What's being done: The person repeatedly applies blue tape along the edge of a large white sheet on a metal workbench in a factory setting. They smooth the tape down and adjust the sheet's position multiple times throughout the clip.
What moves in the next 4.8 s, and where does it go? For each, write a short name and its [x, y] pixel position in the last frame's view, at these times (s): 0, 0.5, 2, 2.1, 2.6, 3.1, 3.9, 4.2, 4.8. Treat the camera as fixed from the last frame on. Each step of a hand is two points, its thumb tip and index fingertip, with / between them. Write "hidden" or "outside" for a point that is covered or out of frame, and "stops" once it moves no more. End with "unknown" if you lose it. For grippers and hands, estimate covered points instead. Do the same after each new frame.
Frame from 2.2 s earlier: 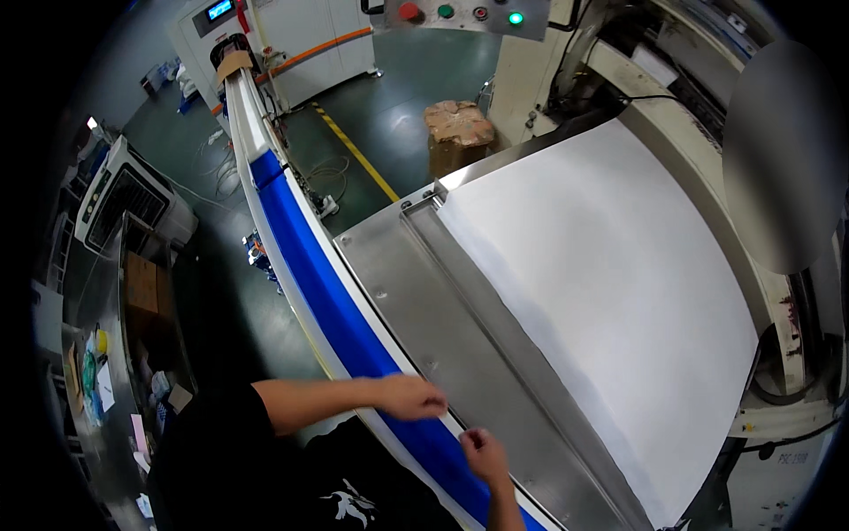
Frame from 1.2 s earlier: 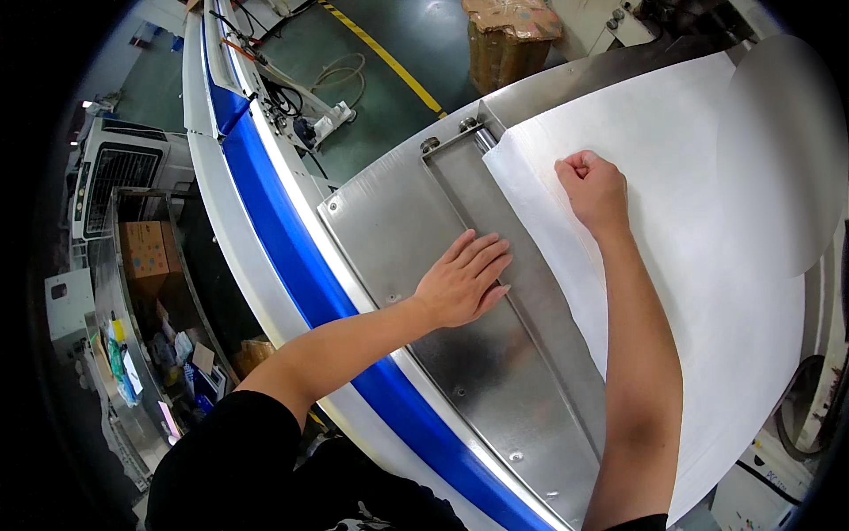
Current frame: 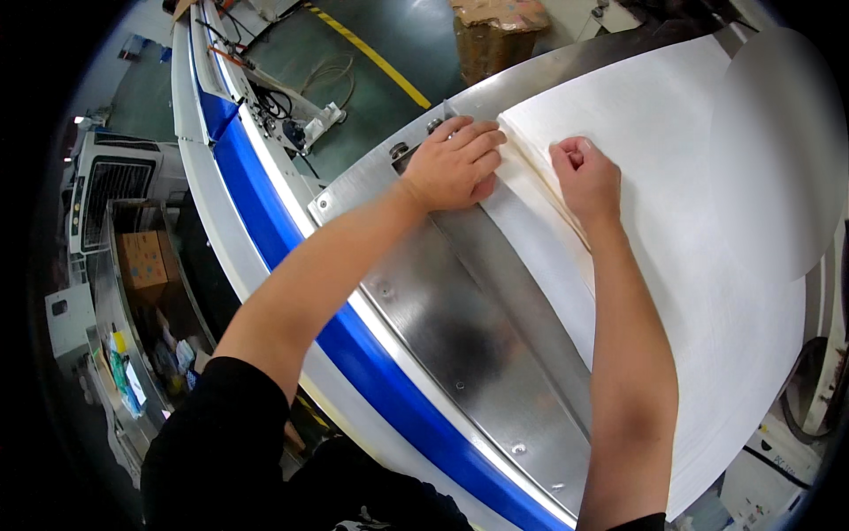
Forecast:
long stack of white folded tissue: [568, 239] [576, 315] [587, 420] [542, 427] [444, 451] [446, 443] [425, 407] stops
left hand: [489, 174]/[505, 153] [466, 155]/[491, 146] [345, 125]/[369, 120] [292, 172]/[314, 167] [274, 274]/[274, 265] [289, 204]/[288, 196] [388, 233]/[389, 209] [485, 264]/[488, 236] [487, 271]/[493, 243]
right hand: [558, 151]/[561, 157] [651, 416]/[642, 422] outside outside outside outside [565, 523]/[566, 523] [579, 455]/[581, 453] [552, 148]/[559, 151]

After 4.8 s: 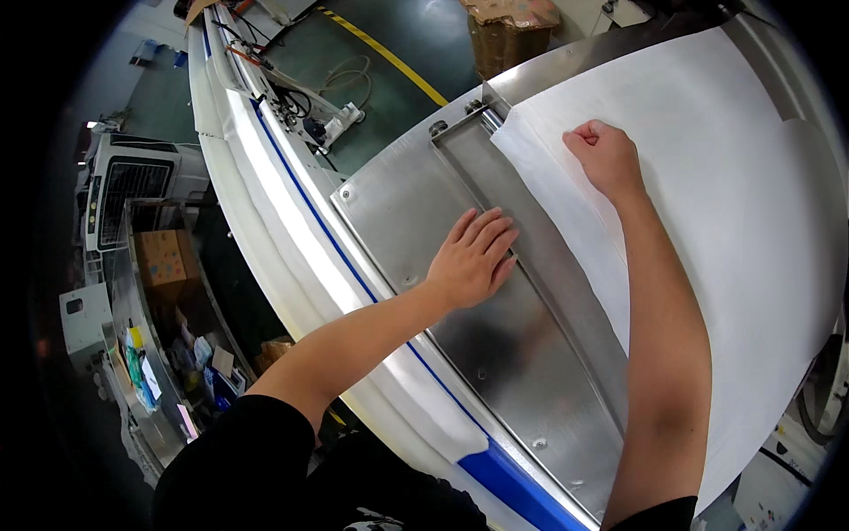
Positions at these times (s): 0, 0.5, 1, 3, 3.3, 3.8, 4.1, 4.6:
long stack of white folded tissue: hidden hidden [594, 223] [630, 357] [642, 399] [617, 354] [617, 357] [616, 363]
left hand: [510, 259]/[516, 231] [510, 187]/[520, 155] [523, 148]/[540, 122] [478, 128]/[506, 121] [438, 80]/[447, 69] [473, 125]/[488, 118] [465, 136]/[473, 129] [446, 126]/[447, 121]
right hand: [572, 137]/[578, 141] [572, 138]/[580, 141] [575, 136]/[582, 141] [681, 455]/[673, 457] [688, 486]/[679, 489] [671, 523]/[674, 519] [671, 513]/[677, 509] [669, 517]/[675, 511]

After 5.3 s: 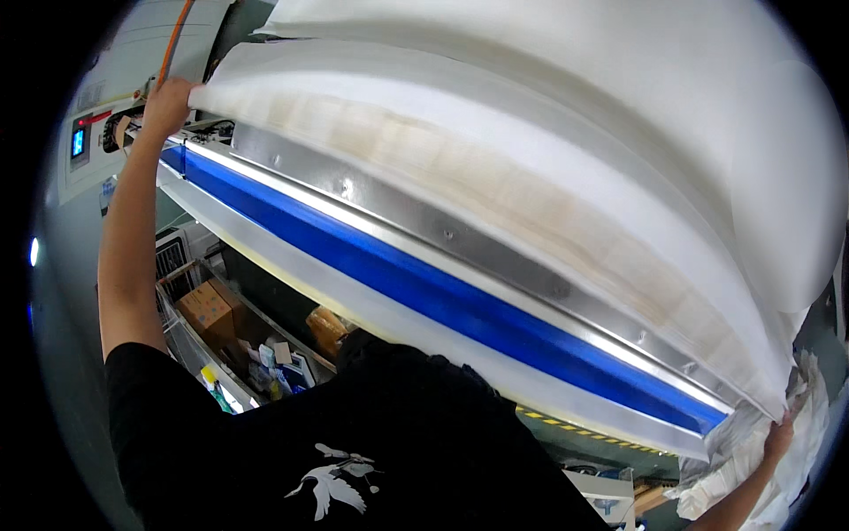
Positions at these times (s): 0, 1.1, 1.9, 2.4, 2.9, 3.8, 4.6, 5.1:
long stack of white folded tissue: [511, 196] [431, 293] [443, 287] [384, 231] [384, 231] [384, 231] [384, 231] hidden
left hand: [183, 100]/[199, 86] [246, 180]/[250, 172] [291, 171]/[294, 143] [356, 181]/[361, 168] [307, 83]/[305, 78] [287, 48]/[289, 52] [299, 67]/[291, 58] [296, 67]/[287, 54]
right hand: [777, 424]/[784, 406] [692, 444]/[695, 442] [634, 415]/[646, 395] [620, 384]/[628, 387] [537, 260]/[543, 251] [384, 117]/[391, 113] [314, 11]/[327, 11] [323, 7]/[335, 7]

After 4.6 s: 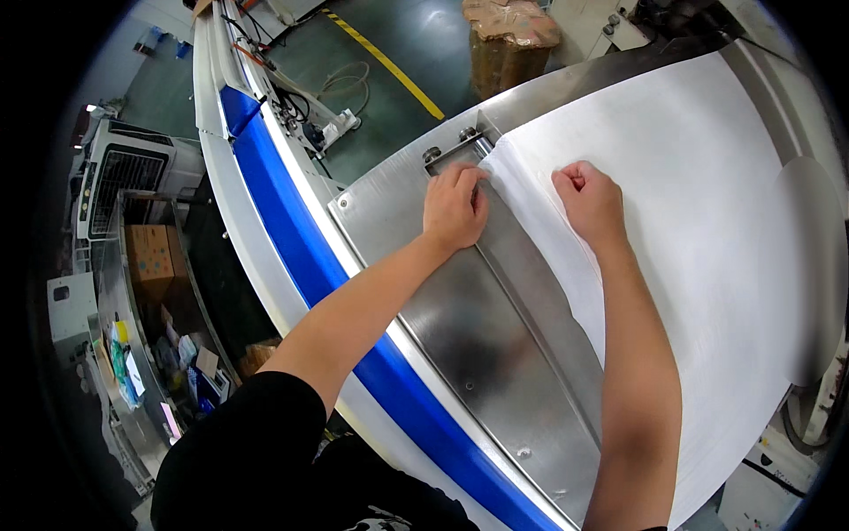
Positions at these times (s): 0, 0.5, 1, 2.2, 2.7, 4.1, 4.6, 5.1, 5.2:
long stack of white folded tissue: hidden [581, 247] [575, 251] [569, 385] [600, 395] [465, 454] [328, 292] stops
left hand: [478, 192]/[483, 176] [480, 192]/[487, 172] [501, 181]/[520, 164] [417, 85]/[425, 81] [459, 99]/[473, 103] [307, 213]/[311, 196] [341, 239]/[347, 222] [506, 270]/[508, 241] [505, 274]/[507, 244]
right hand: [562, 175]/[564, 182] [561, 168]/[565, 175] [562, 167]/[568, 174] [658, 524]/[660, 522] outside outside outside [591, 475]/[593, 474] [593, 432]/[595, 430]

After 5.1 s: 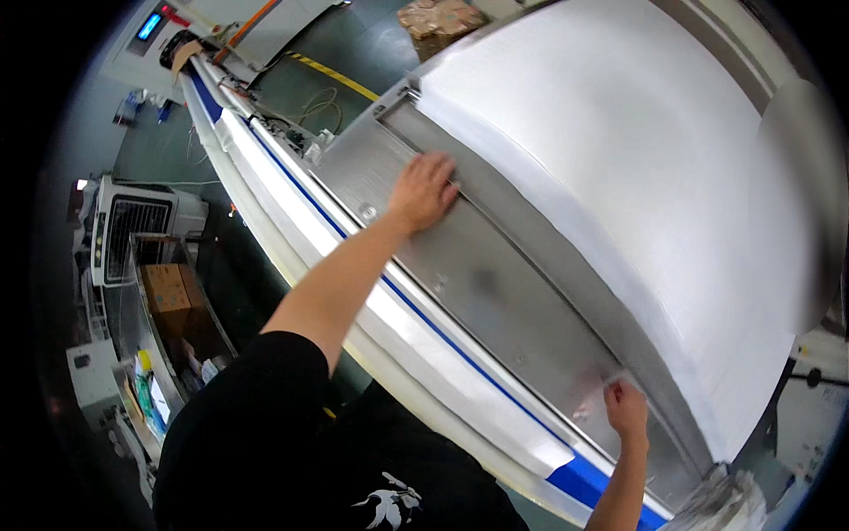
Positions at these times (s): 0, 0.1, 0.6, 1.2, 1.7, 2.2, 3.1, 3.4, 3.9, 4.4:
long stack of white folded tissue: hidden hidden hidden hidden [519, 174] [579, 258] [624, 320] [653, 303] [510, 422] [478, 404]
right hand: [610, 390]/[613, 391] [589, 328]/[593, 329] [475, 98]/[480, 101] [481, 96]/[486, 100] [478, 93]/[482, 97] [688, 368]/[684, 377] [711, 460]/[714, 449] [729, 486]/[733, 478] outside outside

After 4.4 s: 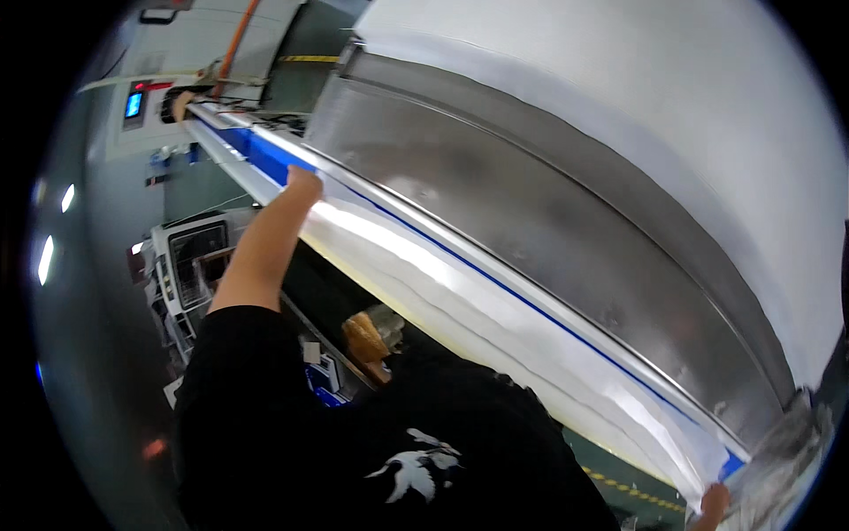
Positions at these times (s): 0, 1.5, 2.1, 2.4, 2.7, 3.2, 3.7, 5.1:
long stack of white folded tissue: [504, 319] [470, 302] [470, 302] [470, 302] [470, 302] [470, 302] [470, 302] hidden
left hand: [312, 191]/[309, 187] [507, 250]/[516, 240] [518, 352]/[527, 347] [515, 363]/[524, 357] [524, 374]/[534, 363] [539, 394]/[550, 386] [546, 390]/[563, 382] [543, 384]/[554, 374]
right hand: [710, 491]/[711, 490] [664, 423]/[669, 424] [582, 375]/[578, 373] [548, 362]/[543, 361] [545, 368]/[539, 365] [554, 378]/[553, 381] [561, 376]/[543, 369] [558, 365]/[549, 383]

